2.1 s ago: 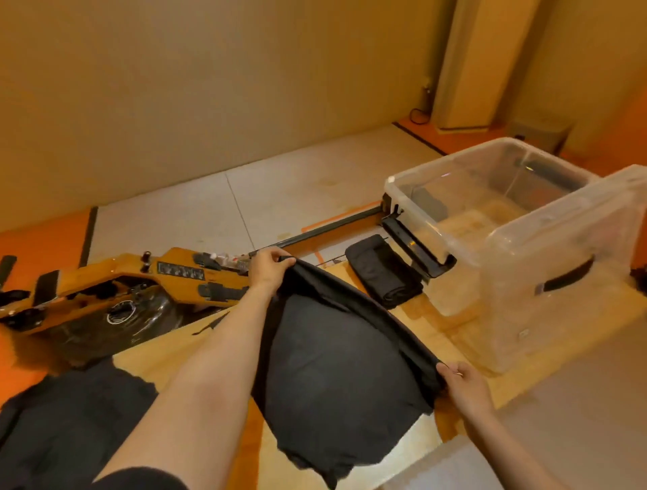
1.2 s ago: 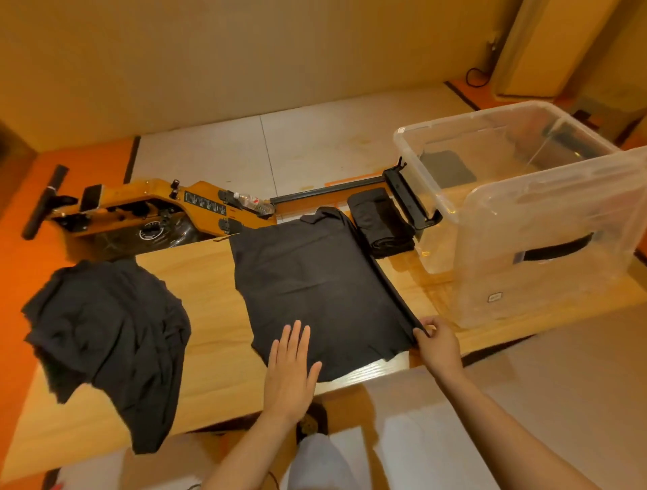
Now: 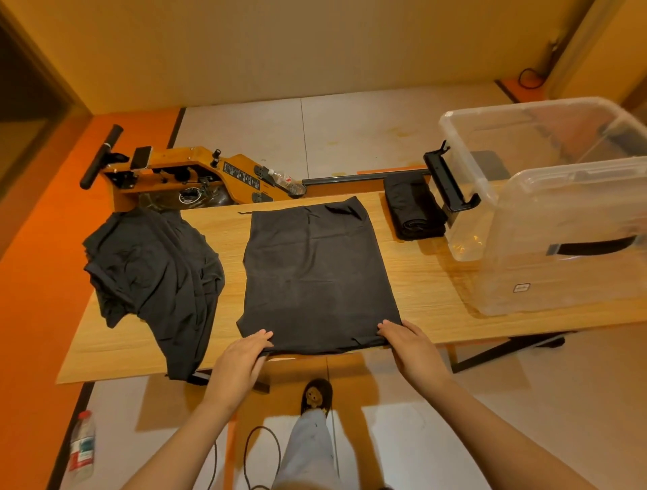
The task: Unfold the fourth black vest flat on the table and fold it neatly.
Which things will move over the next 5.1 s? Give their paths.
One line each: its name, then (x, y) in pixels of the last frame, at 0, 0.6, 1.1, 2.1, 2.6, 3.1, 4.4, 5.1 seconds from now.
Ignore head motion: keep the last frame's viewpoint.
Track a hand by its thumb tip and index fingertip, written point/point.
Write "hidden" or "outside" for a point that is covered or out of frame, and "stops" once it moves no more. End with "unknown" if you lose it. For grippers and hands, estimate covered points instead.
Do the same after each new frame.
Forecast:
black vest: (315, 278) (313, 270) (316, 290) (311, 284) (300, 270) (294, 238) (330, 272) (326, 283)
left hand: (266, 353)/(273, 335) (252, 321)/(262, 322) (252, 371)/(261, 371) (240, 351)/(254, 343) (181, 248)/(200, 256) (160, 100)/(181, 102) (263, 338)/(273, 322) (264, 353)/(269, 358)
right hand: (400, 353)/(379, 331) (385, 302)/(381, 301) (385, 346)/(378, 340) (395, 331)/(387, 324) (413, 203)/(406, 192) (420, 18)/(411, 9) (403, 326)/(396, 329) (407, 337)/(400, 340)

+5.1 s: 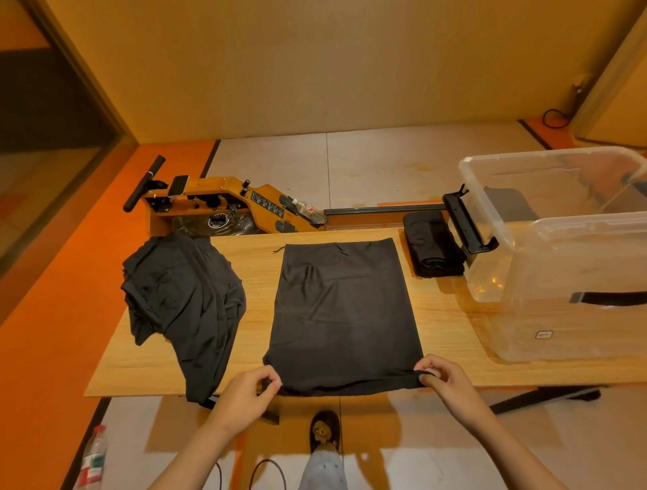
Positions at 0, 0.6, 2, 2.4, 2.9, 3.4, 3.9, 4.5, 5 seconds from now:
black vest: (343, 316) (331, 290) (339, 298) (343, 314) (345, 322) (339, 292) (338, 285) (336, 277) (338, 270)
left hand: (279, 382)/(284, 388) (340, 328)/(336, 307) (300, 399)/(312, 367) (273, 404)/(290, 387) (274, 386)/(287, 383) (263, 321)/(273, 328) (284, 265)/(288, 274) (286, 250)/(287, 252) (312, 268)/(299, 249)
right hand: (422, 378)/(414, 381) (380, 283)/(372, 284) (411, 307)/(399, 306) (416, 365)/(406, 364) (425, 391)/(413, 388) (410, 313)/(390, 313) (387, 251)/(393, 242) (391, 246)/(396, 231) (363, 263)/(366, 247)

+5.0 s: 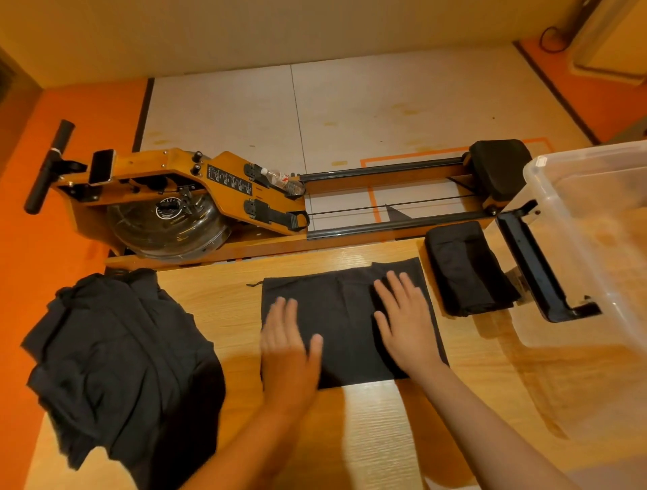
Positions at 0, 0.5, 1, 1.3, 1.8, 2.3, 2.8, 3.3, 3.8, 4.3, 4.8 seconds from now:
black vest: (349, 325) (332, 350) (347, 362) (348, 367) (361, 401) (376, 425) (365, 379) (360, 376) (354, 372) (352, 368) (355, 378)
left hand: (313, 330)/(290, 299) (280, 331)/(290, 295) (325, 419)/(323, 372) outside/(335, 427) outside/(345, 488) (319, 443)/(323, 462) (323, 332)/(320, 336) (339, 351)/(325, 332) (318, 352)/(350, 319) (343, 393)/(324, 360) (351, 422)/(332, 378)
right hand: (380, 308)/(382, 281) (366, 386)/(370, 359) (369, 445)/(373, 399) (378, 489)/(381, 413) outside/(410, 467) (428, 422)/(424, 429) (421, 334)/(419, 340) (382, 359)/(376, 334) (377, 410)/(390, 377) (376, 400)/(379, 360) (369, 417)/(368, 372)

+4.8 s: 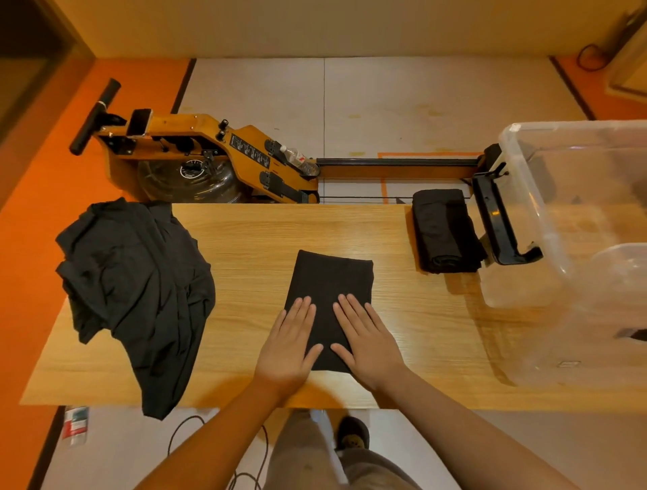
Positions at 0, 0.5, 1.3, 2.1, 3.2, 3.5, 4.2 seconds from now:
black vest: (328, 308) (328, 324) (329, 316) (333, 343) (331, 312) stops
left hand: (318, 342)/(309, 307) (318, 298)/(313, 267) (324, 361)/(314, 325) (274, 435)/(312, 371) (296, 286)/(290, 302) (285, 286)/(276, 297) (311, 320)/(315, 292)
right hand: (334, 340)/(341, 307) (321, 293)/(325, 273) (337, 356)/(342, 318) (381, 428)/(353, 368) (363, 278)/(364, 284) (369, 268)/(367, 270) (336, 310)/(339, 295)

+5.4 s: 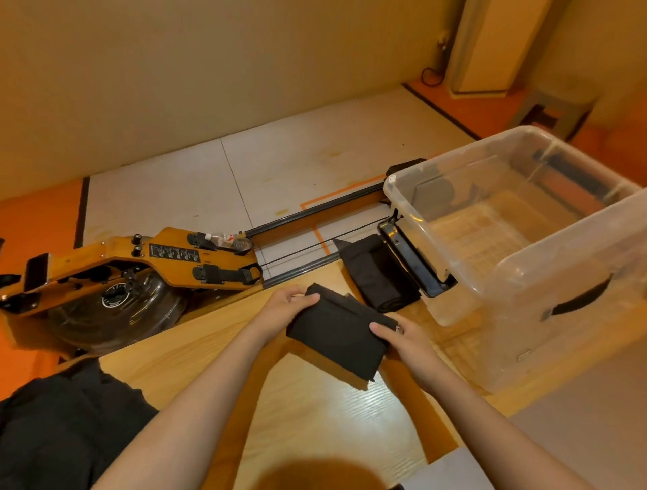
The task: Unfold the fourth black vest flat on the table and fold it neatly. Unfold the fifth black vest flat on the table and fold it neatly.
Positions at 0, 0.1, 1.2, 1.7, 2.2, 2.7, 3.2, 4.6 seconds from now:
black vest: (341, 330) (352, 305) (378, 274) stops
black vest: (66, 429) (66, 429) (66, 429) (66, 429) (66, 429) (66, 429) (66, 429) (80, 481)
left hand: (322, 292)/(323, 296) (338, 260)/(339, 265) (369, 232)/(368, 227) (371, 280)/(369, 254) (362, 288)/(352, 257) (255, 397)/(222, 365) (121, 461)/(80, 447) (61, 410)/(87, 420)
right hand: (368, 324)/(367, 319) (380, 301)/(377, 300) (403, 279)/(411, 281) (365, 313)/(383, 280) (362, 318)/(373, 283) (293, 392)/(282, 352) (160, 453)/(149, 405) (154, 366)/(149, 377)

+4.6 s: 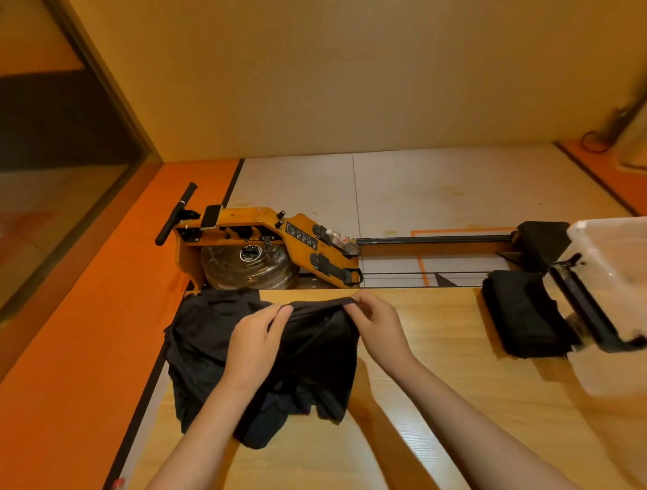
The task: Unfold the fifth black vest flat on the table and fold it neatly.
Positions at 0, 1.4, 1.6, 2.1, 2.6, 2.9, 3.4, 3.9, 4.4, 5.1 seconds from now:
black vest: (293, 359) (389, 370) (390, 381) (392, 406) (399, 428) (396, 430) (395, 431) (400, 426) (403, 434) (393, 404)
left hand: (287, 306)/(292, 322) (373, 410)/(354, 427) (369, 384)/(363, 391) (382, 407)/(378, 398) (353, 347)/(340, 345) (358, 352)/(345, 367) (344, 346)/(342, 356) (319, 332)/(308, 328) (342, 333)/(341, 329) (317, 315)/(313, 308)
right hand: (345, 304)/(339, 310) (413, 430)/(435, 446) (413, 400)/(422, 411) (416, 412)/(415, 388) (397, 333)/(408, 304) (385, 315)/(392, 292) (384, 302)/(386, 300) (412, 286)/(410, 289) (422, 292)/(418, 289) (440, 280)/(436, 263)

